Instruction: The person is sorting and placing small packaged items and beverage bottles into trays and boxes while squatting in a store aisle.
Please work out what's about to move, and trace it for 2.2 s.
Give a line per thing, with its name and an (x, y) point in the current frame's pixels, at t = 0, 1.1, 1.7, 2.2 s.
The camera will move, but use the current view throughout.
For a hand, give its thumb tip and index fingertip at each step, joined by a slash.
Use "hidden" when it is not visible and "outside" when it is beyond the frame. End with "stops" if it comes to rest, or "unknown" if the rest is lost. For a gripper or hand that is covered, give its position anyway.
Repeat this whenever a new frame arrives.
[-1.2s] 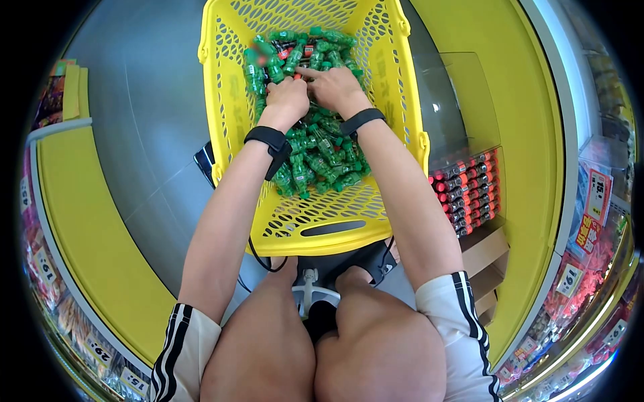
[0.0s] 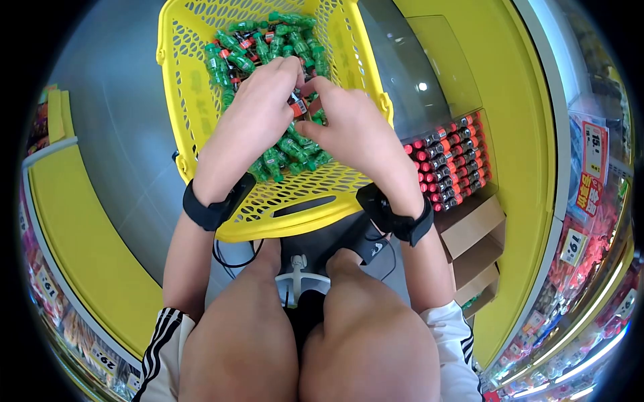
small cola bottle with red cap: (298, 105) (439, 201) (418, 161) (422, 159)
left hand: (273, 93)/(293, 78) (429, 194)/(454, 160) (399, 206)/(412, 166) (407, 183)/(418, 154)
right hand: (299, 124)/(314, 99) (437, 178)/(442, 168) (417, 165)/(426, 156) (424, 165)/(434, 159)

